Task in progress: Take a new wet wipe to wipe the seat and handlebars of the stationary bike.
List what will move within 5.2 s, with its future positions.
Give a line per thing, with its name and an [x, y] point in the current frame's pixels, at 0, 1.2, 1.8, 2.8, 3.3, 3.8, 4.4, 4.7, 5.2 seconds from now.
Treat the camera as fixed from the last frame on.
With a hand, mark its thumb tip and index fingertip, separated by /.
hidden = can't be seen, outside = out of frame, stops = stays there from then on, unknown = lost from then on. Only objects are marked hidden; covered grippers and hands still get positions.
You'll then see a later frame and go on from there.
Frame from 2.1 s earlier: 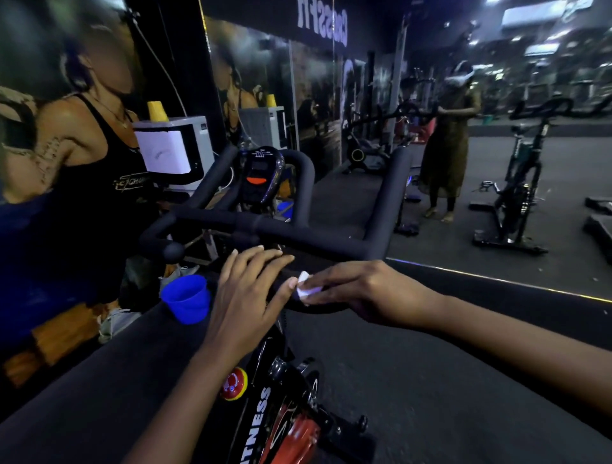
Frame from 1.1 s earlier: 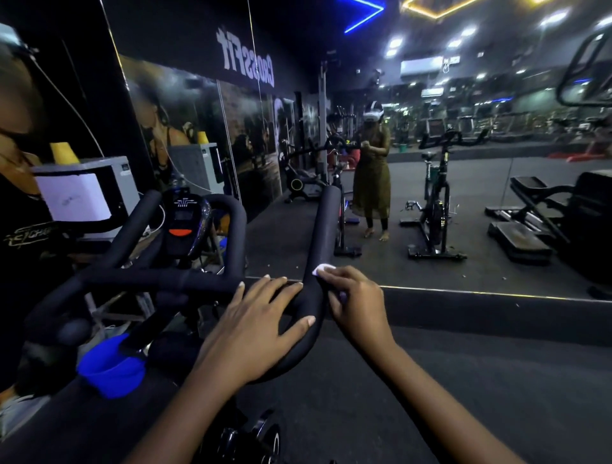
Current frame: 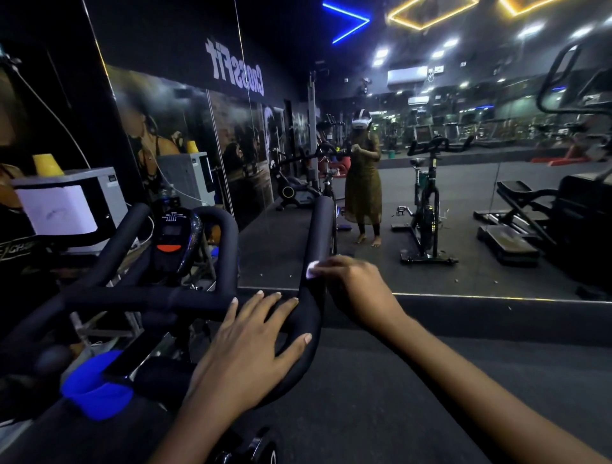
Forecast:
white wet wipe: [313, 270] [321, 224] [335, 196] [327, 218] [314, 293] [176, 299] [263, 315] [263, 289] [272, 298]
left hand: [306, 338]/[300, 283] [302, 339]/[300, 284] [305, 339]/[299, 285] [317, 343]/[300, 286] [299, 342]/[290, 291] [212, 349]/[212, 328] [210, 350]/[215, 326] stops
right hand: [327, 273]/[308, 262] [334, 251]/[318, 231] [355, 206]/[336, 192] [338, 241]/[323, 218] [335, 322]/[308, 296] [196, 298]/[186, 300] [280, 314]/[267, 319] [283, 274]/[257, 286] [291, 290]/[266, 295]

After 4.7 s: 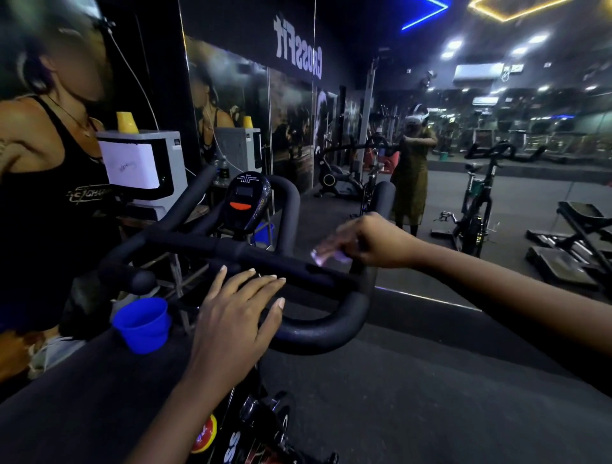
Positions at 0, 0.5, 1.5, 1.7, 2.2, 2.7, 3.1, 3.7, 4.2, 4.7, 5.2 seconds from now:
white wet wipe: [323, 256] [329, 267] [288, 233] [297, 230] [295, 202] [294, 176] [289, 208] [307, 244] outside hidden hidden
left hand: [277, 298]/[279, 283] [277, 298]/[280, 284] [343, 283]/[307, 244] [345, 283]/[311, 243] [346, 284]/[315, 244] [345, 279]/[308, 242] [344, 281]/[306, 242] [298, 282]/[278, 252] outside unknown
right hand: [343, 246]/[318, 252] [348, 263]/[323, 263] [309, 246]/[291, 247] [314, 214]/[293, 212] [308, 207]/[290, 197] [309, 172]/[290, 164] [299, 230]/[289, 226] [316, 244]/[298, 235] outside unknown

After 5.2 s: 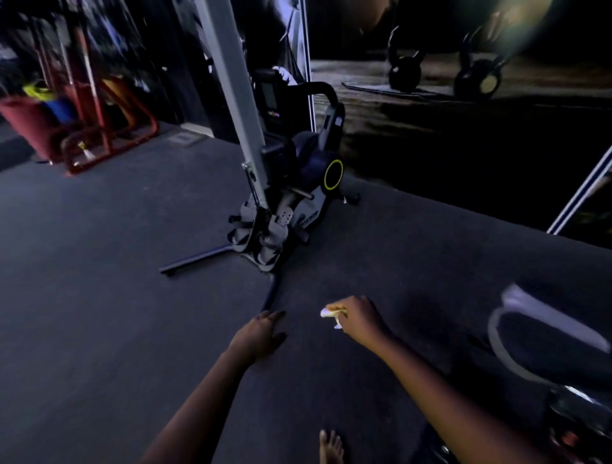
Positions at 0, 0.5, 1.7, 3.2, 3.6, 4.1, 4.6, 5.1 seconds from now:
white wet wipe: [331, 315] [413, 224] outside hidden hidden hidden hidden hidden
left hand: [285, 332]/[281, 309] [374, 221]/[368, 219] outside unknown
right hand: [342, 317]/[325, 309] [428, 227]/[412, 221] outside unknown

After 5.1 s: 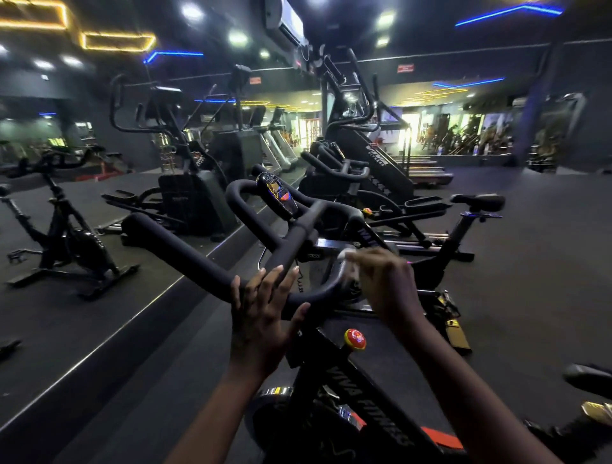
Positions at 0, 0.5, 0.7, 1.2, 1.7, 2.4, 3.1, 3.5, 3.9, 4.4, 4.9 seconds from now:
white wet wipe: [347, 259] [332, 265] [334, 260] [336, 249] [335, 241] [355, 263] [295, 277] [244, 279] [220, 251] [195, 220] [221, 272]
left hand: [304, 298]/[292, 269] [304, 298]/[291, 271] [303, 297]/[292, 271] [304, 297]/[291, 273] [303, 296]/[292, 272] [303, 300]/[292, 267] [270, 326]/[222, 287] [246, 292]/[209, 293] unknown
right hand: [359, 267]/[342, 254] [328, 275]/[324, 275] [319, 278]/[311, 276] [338, 252]/[336, 253] [353, 247]/[332, 241] [362, 281]/[356, 258] [311, 281]/[292, 270] [257, 292]/[248, 288] unknown

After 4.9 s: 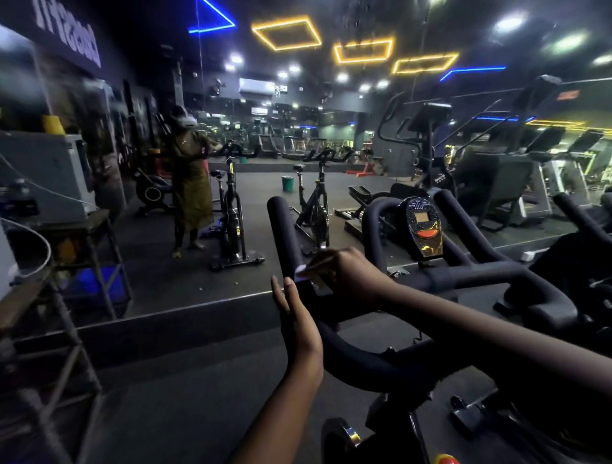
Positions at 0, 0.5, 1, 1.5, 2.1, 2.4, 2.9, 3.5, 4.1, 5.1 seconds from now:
white wet wipe: [300, 273] [298, 275] [295, 277] [323, 279] [361, 281] [370, 252] [383, 210] [378, 268] hidden [428, 245]
left hand: [286, 280]/[273, 272] [286, 281]/[273, 269] [283, 282]/[270, 271] [304, 274]/[280, 262] [352, 287]/[338, 242] [354, 290]/[349, 250] [356, 299]/[361, 263] [360, 293]/[367, 273] [359, 296]/[366, 276] [402, 304]/[396, 261]
right hand: [313, 273]/[299, 271] [287, 211]/[278, 208] [308, 297]/[308, 295] [385, 276]/[380, 275] [379, 292]/[370, 276] [410, 288]/[394, 278] [406, 217]/[385, 206] [399, 281]/[385, 277] [372, 217]/[370, 218] [437, 276]/[423, 250]

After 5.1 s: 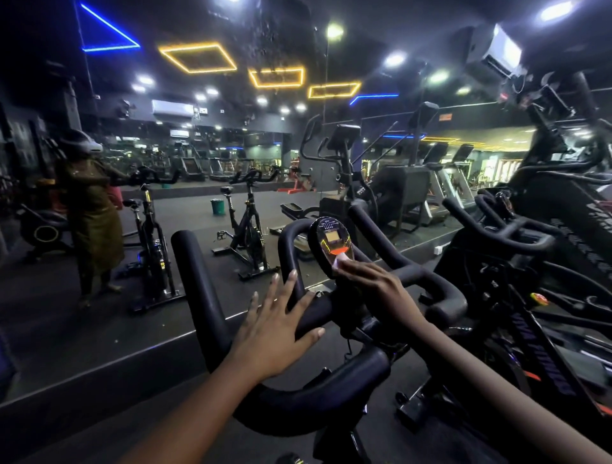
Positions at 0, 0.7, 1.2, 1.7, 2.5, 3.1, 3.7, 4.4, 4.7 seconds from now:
white wet wipe: [340, 262] [347, 238] [321, 251] [329, 258] [340, 221] [325, 247] [349, 274] [391, 328] [374, 320]
left hand: [321, 326]/[313, 282] [323, 332]/[317, 283] [324, 331]/[316, 283] [323, 328]/[317, 283] [322, 329]/[317, 283] [323, 329]/[317, 282] [322, 332]/[318, 283] [330, 354]/[335, 294] [328, 348]/[334, 291]
right hand: [352, 291]/[336, 268] [352, 270]/[344, 238] [340, 262]/[325, 239] [337, 292]/[326, 261] [342, 236]/[335, 217] [338, 266]/[327, 246] [371, 297]/[349, 282] [408, 344]/[379, 333] [400, 340]/[366, 325]

